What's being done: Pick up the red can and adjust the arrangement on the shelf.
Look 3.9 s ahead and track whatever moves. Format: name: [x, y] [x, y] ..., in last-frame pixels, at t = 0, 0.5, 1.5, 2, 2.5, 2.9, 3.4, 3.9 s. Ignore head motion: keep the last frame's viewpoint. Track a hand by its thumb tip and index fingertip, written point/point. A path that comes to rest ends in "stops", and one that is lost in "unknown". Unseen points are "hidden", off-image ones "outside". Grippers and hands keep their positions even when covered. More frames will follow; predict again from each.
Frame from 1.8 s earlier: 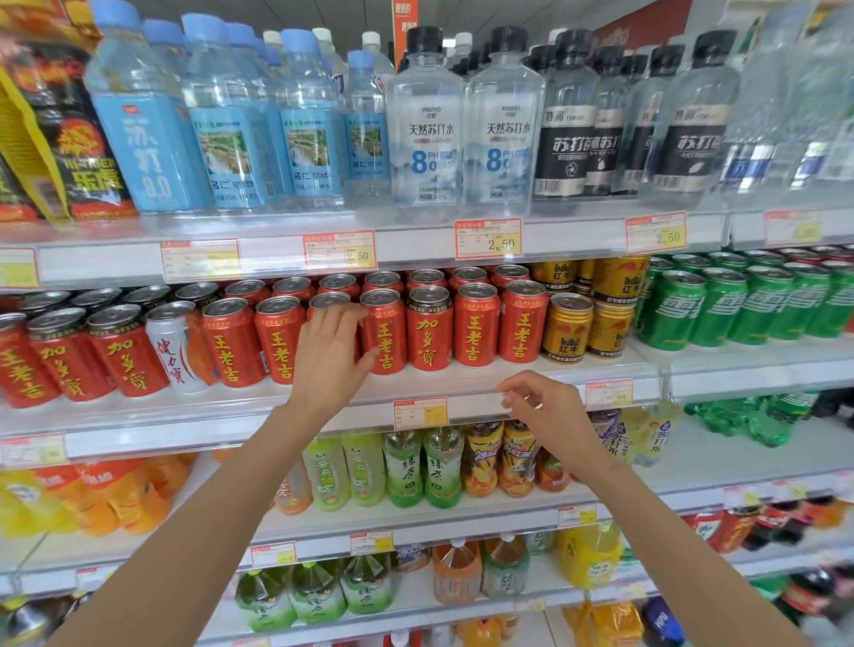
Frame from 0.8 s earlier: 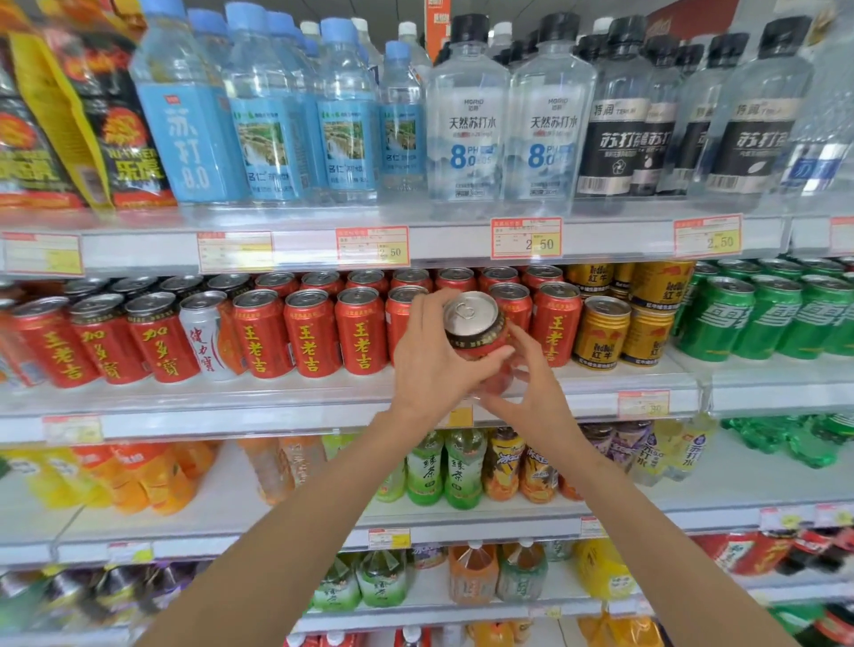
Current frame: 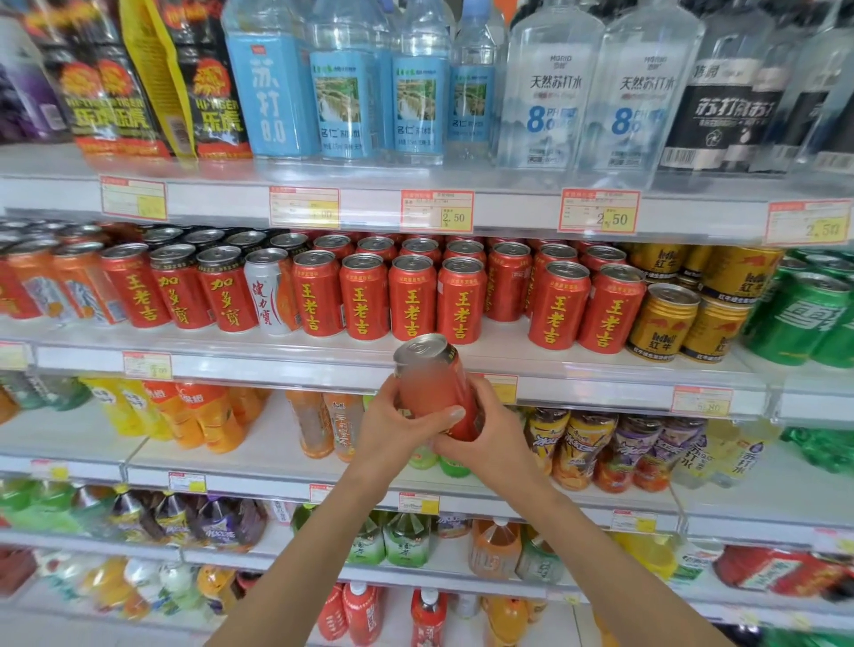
red Jiaduobao can with dark rim: [434, 387] [412, 388] [186, 414] [123, 419] [119, 403] [113, 482] outside outside
white and orange Jianlibao can: [272, 291] [272, 291] [272, 291] [269, 292] [233, 293] [258, 417] [213, 585] [56, 573]
left hand: [468, 414]/[433, 378] [445, 399]/[412, 371] [216, 406]/[187, 391] [152, 410]/[122, 398] [149, 394]/[122, 382] [150, 473]/[112, 455] outside outside
right hand: [422, 439]/[445, 378] [403, 435]/[419, 376] [256, 283]/[276, 233] [240, 296]/[277, 241] [214, 308]/[249, 251] [236, 416]/[255, 380] [174, 611]/[203, 538] outside/[58, 524]

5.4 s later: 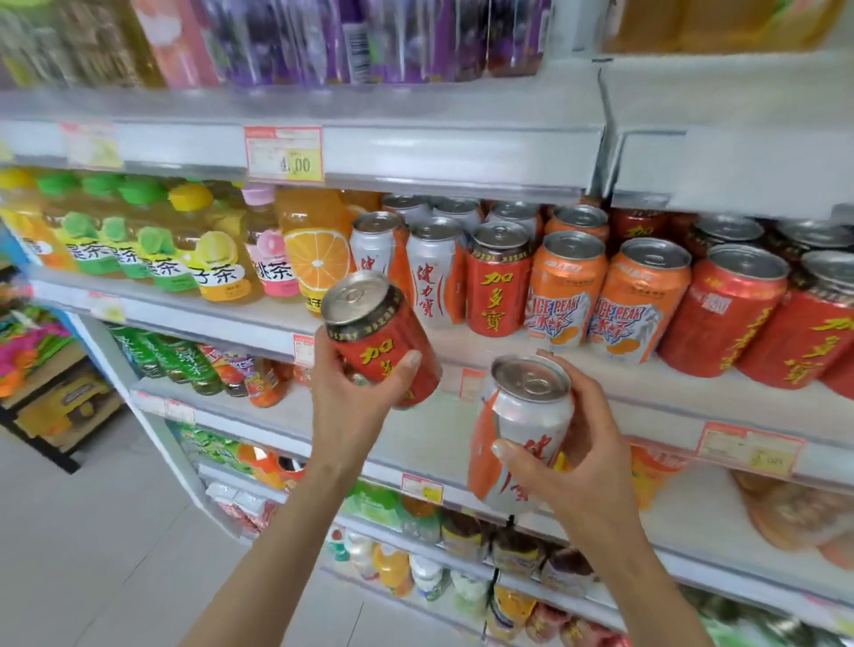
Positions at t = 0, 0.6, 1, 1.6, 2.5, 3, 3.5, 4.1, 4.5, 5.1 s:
red Jiaduobao can with dark rim: [380, 340] [412, 293] [417, 315] [376, 333] [351, 359] [361, 340] [406, 331] [368, 337] [360, 342] [316, 376]
white and orange Jianlibao can: [520, 432] outside outside outside outside outside outside outside outside [461, 337]
red Jiaduobao can with dark rim: [498, 280] [498, 280] [498, 280] [498, 280] [492, 281] [502, 307] outside outside stops
left hand: [420, 358]/[372, 314] [457, 319]/[406, 262] [454, 342]/[412, 277] [401, 332]/[380, 302] [379, 364]/[361, 324] [375, 351]/[366, 306] [438, 346]/[411, 296] [385, 352]/[371, 305] [376, 358]/[362, 311] [337, 397]/[327, 339]
right hand: [496, 457]/[530, 361] outside outside [463, 297]/[438, 292] [461, 271]/[508, 211] [452, 333]/[501, 207] outside outside outside [411, 356]/[443, 242]

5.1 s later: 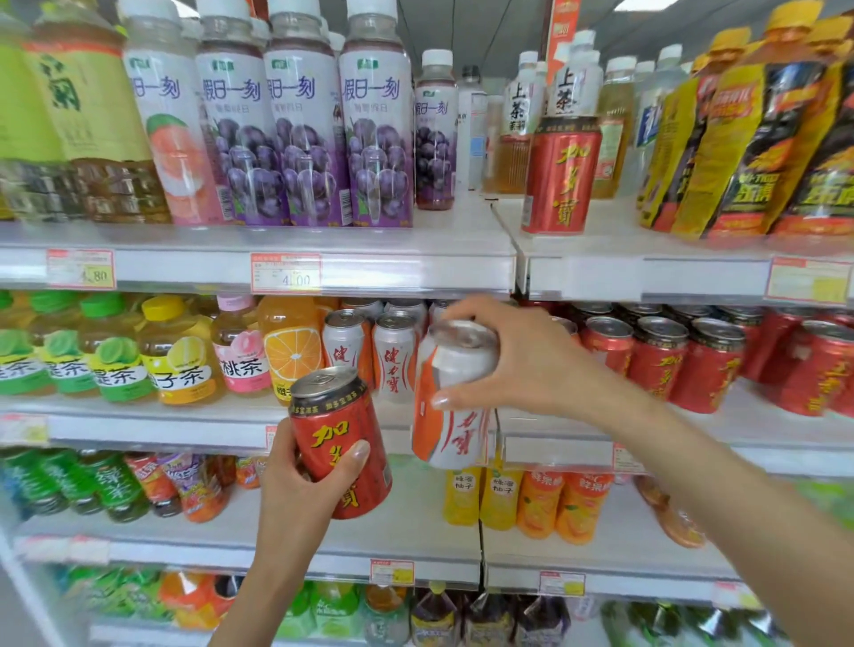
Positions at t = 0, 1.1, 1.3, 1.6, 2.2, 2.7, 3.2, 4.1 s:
red Jiaduobao can with dark rim: [340, 443] [377, 440] [415, 432] [493, 432] [621, 407] [728, 425] [843, 546] outside
white and orange Jianlibao can: [454, 394] [447, 361] stops
red Jiaduobao can with dark rim: [560, 176] [560, 176] [560, 176] [560, 176] [562, 178] [609, 155] [686, 508] [807, 358]
left hand: [368, 454]/[339, 413] [403, 458]/[377, 411] [442, 454]/[417, 405] [526, 462]/[488, 406] [609, 161]/[524, 135] [670, 175]/[611, 110] [731, 547]/[683, 472] outside/[769, 316]
right hand: [428, 409]/[432, 329] [440, 354]/[451, 308] [428, 412]/[428, 365] [471, 439]/[491, 375] [608, 403]/[622, 344] [711, 403]/[745, 361] [807, 531]/[849, 484] outside

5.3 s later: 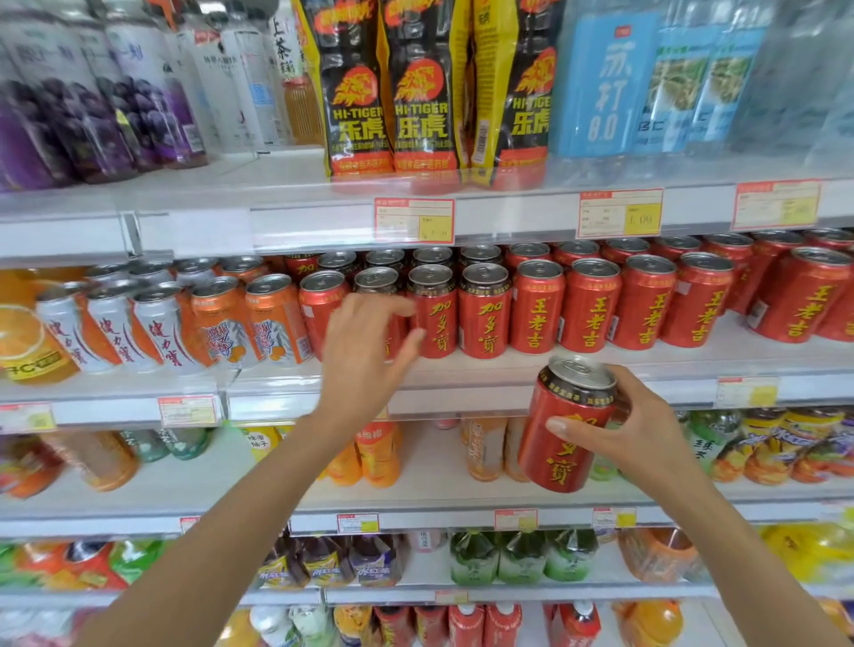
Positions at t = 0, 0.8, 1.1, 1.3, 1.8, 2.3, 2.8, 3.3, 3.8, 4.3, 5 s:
red Jiaduobao can with dark rim: [566, 424] [489, 401] [497, 391] [489, 393] [456, 365] [330, 321] stops
red Wanglaoji can: [322, 310] [322, 310] [330, 323] [333, 320] [295, 315] [195, 428] [140, 473] [160, 469] [295, 448] [468, 491] [806, 530]
left hand: [418, 328]/[410, 311] [403, 296]/[372, 254] [371, 315]/[354, 272] [337, 311]/[328, 282] [317, 326]/[285, 272] [210, 416]/[169, 386] [174, 466]/[120, 430] [182, 458]/[151, 419] [315, 434]/[299, 398] [390, 479]/[394, 458] [631, 490]/[632, 473]
right hand: [537, 426]/[570, 375] [468, 386]/[493, 352] [476, 376]/[501, 344] [467, 378]/[492, 346] [433, 357]/[455, 317] [296, 340]/[317, 272] [296, 326]/[332, 258] [310, 323]/[335, 252] [271, 475]/[311, 390] [446, 501]/[491, 455] [775, 538]/[798, 488]

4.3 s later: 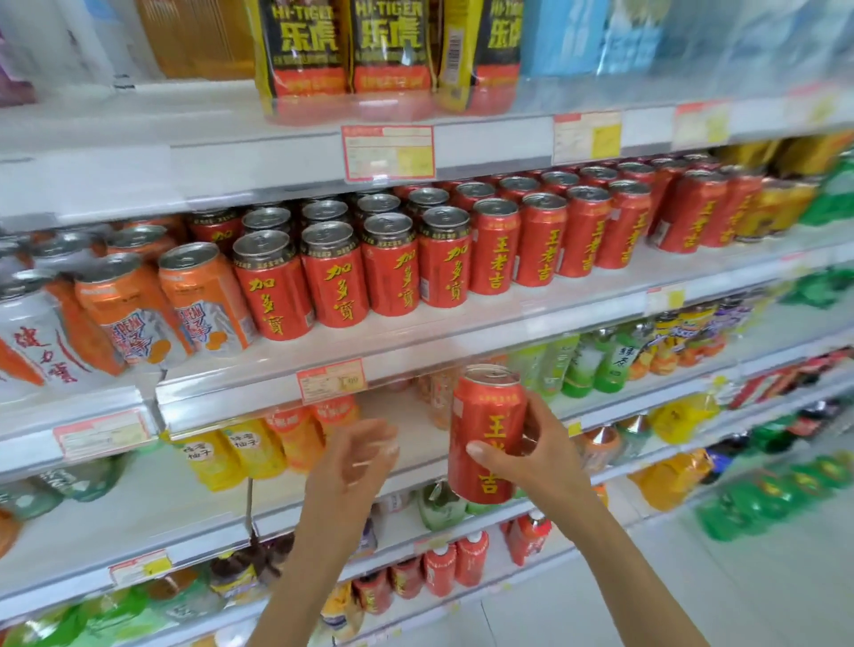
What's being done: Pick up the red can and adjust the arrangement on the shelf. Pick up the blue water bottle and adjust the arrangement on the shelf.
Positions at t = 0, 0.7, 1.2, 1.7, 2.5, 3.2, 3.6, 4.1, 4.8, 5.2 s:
red Wanglaoji can: [486, 434] [724, 394] [800, 278] [745, 220] [674, 214] stops
left hand: [402, 445]/[393, 424] [606, 397]/[606, 382] [725, 299]/[713, 279] [756, 219]/[693, 188] [688, 213]/[637, 159] [656, 219]/[621, 167] [635, 218]/[613, 171] [749, 178]/[752, 160] [759, 32]/[727, 13] outside
right hand: [465, 449]/[493, 396] [710, 406]/[715, 364] [769, 288]/[790, 221] [728, 243]/[725, 191] [795, 276]/[789, 271] [774, 268]/[769, 265] [739, 244]/[735, 241] [786, 170]/[808, 157] [813, 91]/[833, 78] outside

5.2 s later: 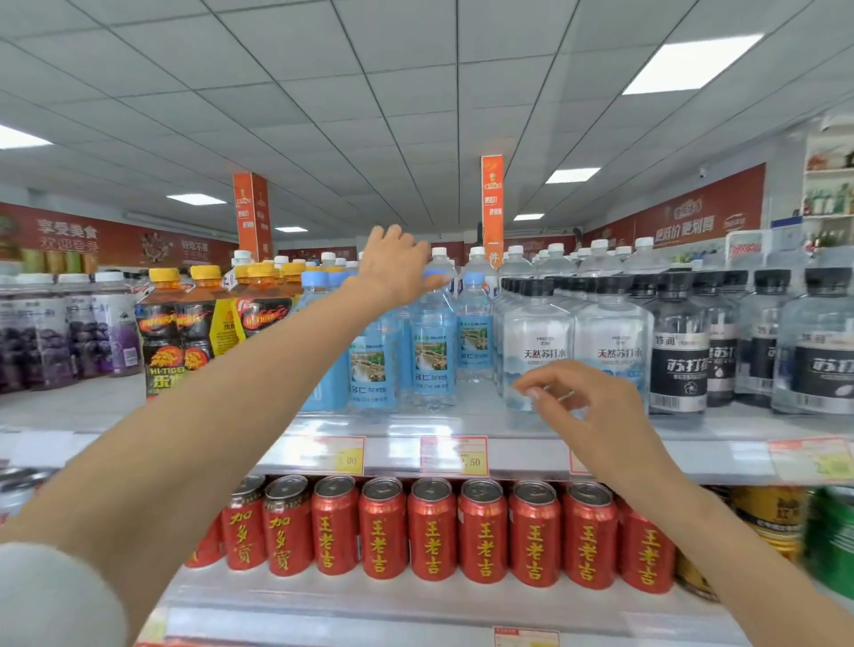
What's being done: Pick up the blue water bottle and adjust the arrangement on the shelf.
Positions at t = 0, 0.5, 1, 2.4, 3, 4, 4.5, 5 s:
water bottle with plain blue label: hidden hidden hidden [467, 294] [468, 210] [237, 375] [261, 385] [274, 368]
blue water bottle with landscape label: [372, 350] [372, 350] [372, 350] [372, 350] [372, 350] [372, 350] [374, 347] [444, 339]
left hand: [448, 273]/[415, 260] [446, 279]/[424, 283] [452, 270]/[408, 281] [357, 263]/[361, 254] [486, 253]/[456, 250] [281, 420]/[251, 377] [311, 428]/[273, 386] [310, 404]/[282, 372]
right hand: [528, 393]/[511, 391] [546, 387]/[535, 388] [561, 373]/[545, 372] [460, 244]/[479, 241] [445, 129]/[473, 133] [425, 305]/[429, 289] [342, 301]/[366, 294] [422, 296]/[435, 281]

